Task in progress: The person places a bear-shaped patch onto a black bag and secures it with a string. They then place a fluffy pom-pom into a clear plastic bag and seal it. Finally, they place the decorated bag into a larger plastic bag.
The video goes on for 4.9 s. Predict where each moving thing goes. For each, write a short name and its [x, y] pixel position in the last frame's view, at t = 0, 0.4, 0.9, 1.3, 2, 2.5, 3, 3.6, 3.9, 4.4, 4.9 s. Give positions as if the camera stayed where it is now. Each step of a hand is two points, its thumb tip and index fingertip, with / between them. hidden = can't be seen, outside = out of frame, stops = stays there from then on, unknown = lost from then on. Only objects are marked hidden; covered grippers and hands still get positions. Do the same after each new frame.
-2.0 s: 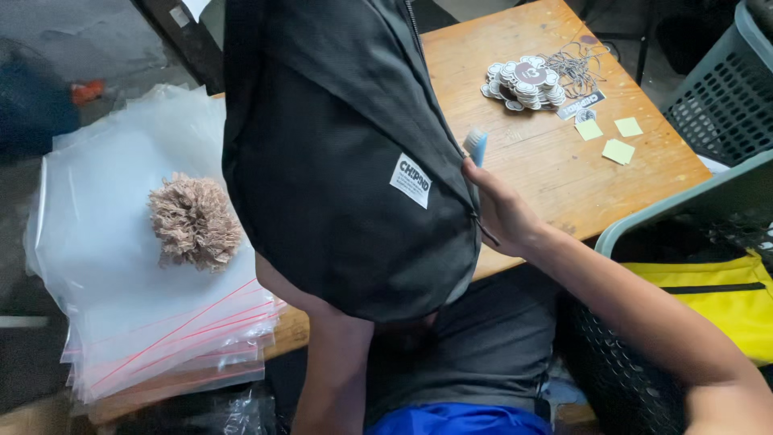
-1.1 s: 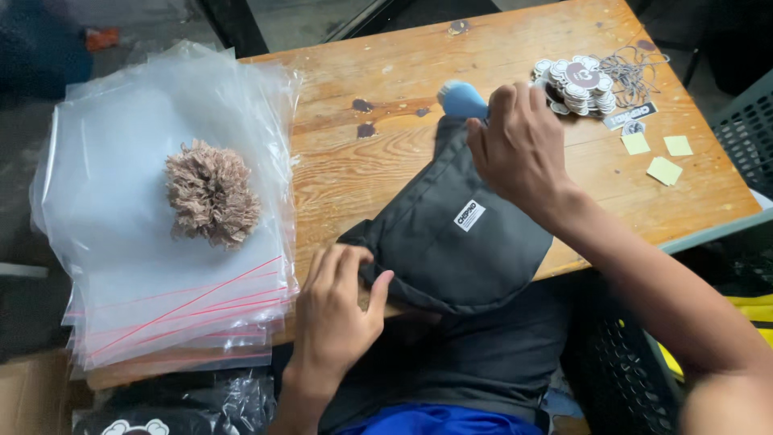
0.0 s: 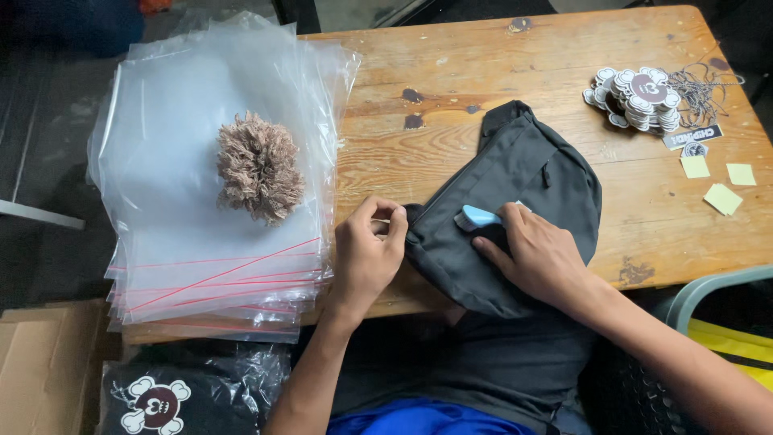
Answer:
black sling bag: [507, 211] [503, 206] [502, 212] [510, 213] [496, 216] [491, 222] [504, 225] stops
blue brush: [493, 220] [454, 208] [460, 294] [441, 240] [571, 158] [625, 154] [635, 180] [650, 189] stops
bear-shaped brown and white tag: [649, 88] [649, 88] [649, 88] [649, 88] [649, 88] [649, 88] [649, 88] [649, 88] [652, 90] [681, 90] [636, 143]
left hand: [399, 219]/[402, 223] [397, 212]/[398, 215] [402, 221]/[389, 213] [406, 228]/[398, 206] [475, 240]/[465, 192] [482, 261]/[479, 216] [490, 257]/[497, 212] [611, 174]/[605, 178] [638, 149]/[626, 158] [641, 117]/[625, 135] [647, 138]/[648, 157]
right hand: [483, 250]/[505, 229] [471, 226]/[454, 218] [464, 301]/[463, 300] [452, 256]/[449, 259] [574, 172]/[568, 165] [619, 174]/[621, 157] [634, 202]/[644, 194] [634, 128]/[664, 89] [648, 121]/[651, 109] [696, 112]/[688, 120] [743, 102]/[744, 95]

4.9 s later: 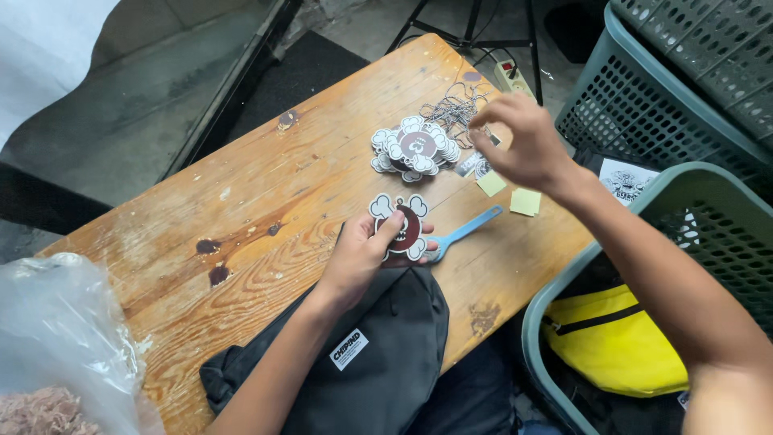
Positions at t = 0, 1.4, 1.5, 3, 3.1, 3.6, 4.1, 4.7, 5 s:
black sling bag: [344, 353] [344, 353] [344, 353] [344, 353] [344, 353] [344, 353] [344, 353] [350, 337] [355, 333]
bear-shaped brown and white tag: [400, 228] [272, 374] [244, 409] [272, 407] [274, 410] [272, 412] [270, 403] [334, 346] [340, 341]
thin dark tag string: hidden [395, 140] hidden [287, 378] [287, 379] [293, 384] [304, 347] [322, 309] hidden
left hand: [406, 219]/[421, 229] [279, 377]/[290, 361] [254, 412]/[267, 401] [269, 433]/[270, 406] [263, 433]/[268, 402] outside/[274, 402] [273, 418]/[276, 388] [237, 378]/[190, 363] [206, 370]/[215, 361]
right hand: [476, 138]/[472, 133] [392, 95]/[396, 101] [323, 231]/[322, 217] [298, 403]/[289, 374] [298, 405]/[284, 376] [301, 385]/[302, 388] [319, 328]/[306, 325] [325, 305]/[324, 302] [333, 304]/[330, 300]

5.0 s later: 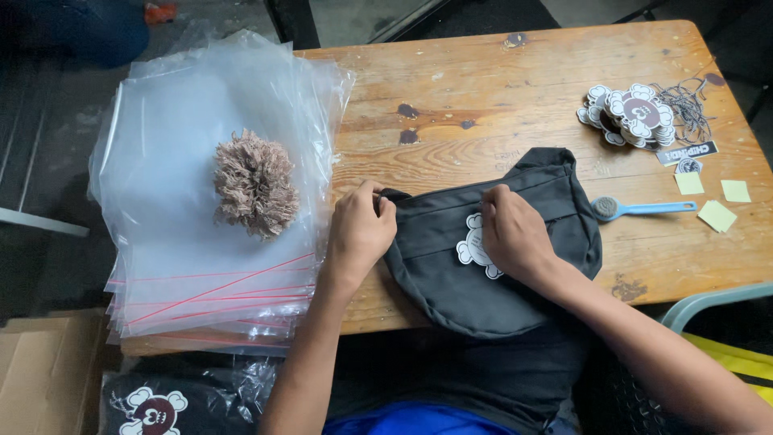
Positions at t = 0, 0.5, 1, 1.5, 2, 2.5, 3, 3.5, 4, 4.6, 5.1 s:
black sling bag: [493, 248] [492, 247] [493, 248] [479, 251] [471, 255] [470, 258] [470, 259] [471, 258] [474, 252] stops
bear-shaped brown and white tag: [481, 247] [480, 246] [481, 248] [517, 224] [526, 218] [530, 218] [536, 223] [546, 223] [556, 215] stops
thin dark tag string: hidden hidden hidden hidden [545, 195] [548, 192] [547, 192] [563, 194] [561, 181] stops
left hand: [384, 204]/[385, 203] [396, 202]/[398, 190] [391, 211]/[379, 196] [393, 206]/[374, 177] [517, 178]/[517, 173] [537, 182]/[531, 182] [544, 185]/[541, 187] [544, 185]/[534, 190] [551, 171]/[544, 182] stops
right hand: [492, 213]/[490, 209] [489, 216]/[487, 212] [491, 219]/[487, 215] [536, 194]/[532, 191] [550, 188]/[552, 185] [561, 192]/[561, 190] [559, 198]/[556, 195] [575, 194]/[574, 193] [571, 182]/[566, 175] [573, 178]/[567, 174] [574, 181]/[567, 182]

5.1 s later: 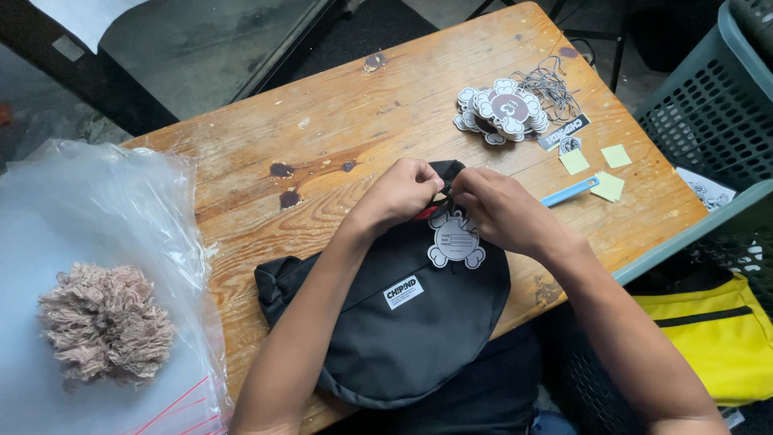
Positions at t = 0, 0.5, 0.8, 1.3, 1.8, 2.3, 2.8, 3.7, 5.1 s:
bear-shaped brown and white tag: [455, 238] [454, 239] [454, 242] [457, 242] [456, 240] [455, 242] [456, 240] [454, 241] [445, 221]
thin dark tag string: [451, 205] [447, 205] hidden hidden hidden hidden hidden [447, 202] [434, 188]
left hand: [439, 196]/[441, 202] [445, 185]/[441, 194] [443, 187]/[441, 195] [447, 192]/[445, 201] [443, 190]/[441, 198] [446, 192]/[445, 197] [443, 185]/[446, 194] [443, 192]/[445, 183] [427, 160]/[436, 176]
right hand: [462, 201]/[456, 204] [454, 205]/[464, 215] [460, 206]/[465, 215] [456, 209]/[463, 212] [458, 207]/[460, 202] [460, 206]/[461, 202] [458, 200]/[453, 194] [452, 199]/[455, 199] [461, 195]/[462, 179]

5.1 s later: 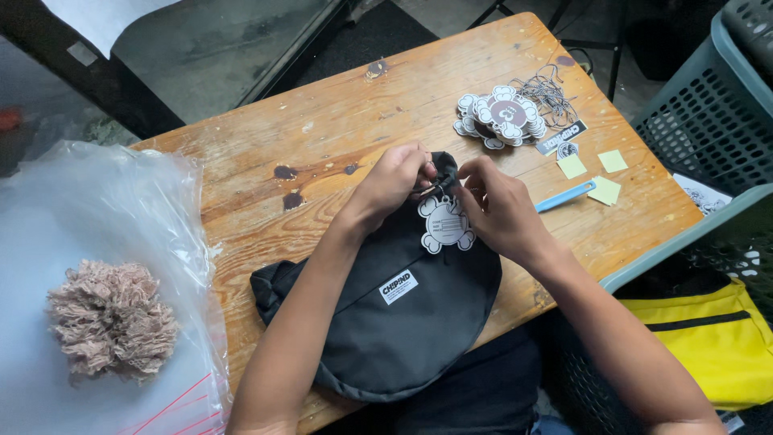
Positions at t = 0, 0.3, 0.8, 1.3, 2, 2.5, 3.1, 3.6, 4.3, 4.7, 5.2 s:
bear-shaped brown and white tag: [446, 224] [451, 216] [455, 211] [447, 216] [430, 221] [437, 209] [443, 221] [436, 230] [443, 213] stops
thin dark tag string: [435, 191] [447, 187] [449, 184] [457, 188] [443, 190] [457, 188] [452, 196] [438, 178] [448, 174] stops
left hand: [428, 164]/[437, 180] [441, 169]/[445, 179] [442, 179]/[444, 188] [442, 184]/[436, 193] [444, 214]/[434, 206] [442, 197]/[433, 196] [444, 206]/[429, 203] [433, 182]/[435, 165] [444, 181]/[447, 181] stops
right hand: [462, 198]/[462, 183] [461, 189]/[463, 187] [466, 191]/[468, 186] [464, 184]/[463, 182] [453, 179]/[453, 180] [474, 191]/[467, 186] [465, 196]/[453, 189] [456, 200]/[448, 190] [447, 173]/[460, 171] [450, 171]/[453, 164] [451, 172]/[448, 164]

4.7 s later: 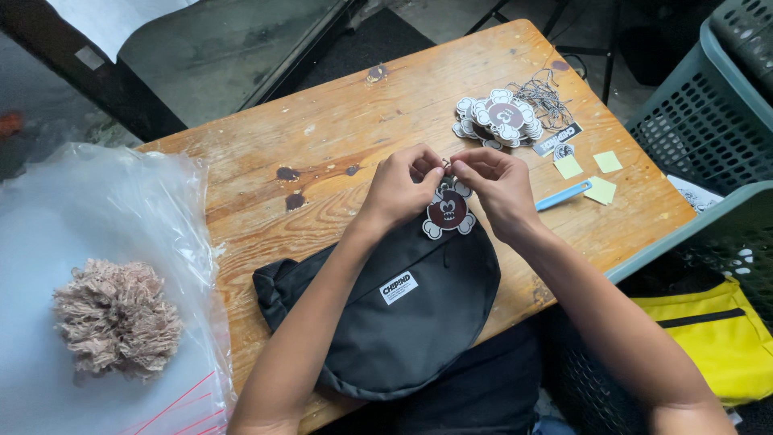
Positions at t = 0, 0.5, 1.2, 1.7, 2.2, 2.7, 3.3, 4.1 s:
right hand: [451, 172]/[453, 165] [452, 172]/[448, 164] [451, 181]/[446, 173] [453, 184]/[451, 186] [450, 184]/[449, 183] [450, 183]/[457, 188] [451, 188]/[451, 193] [453, 190]/[452, 188]

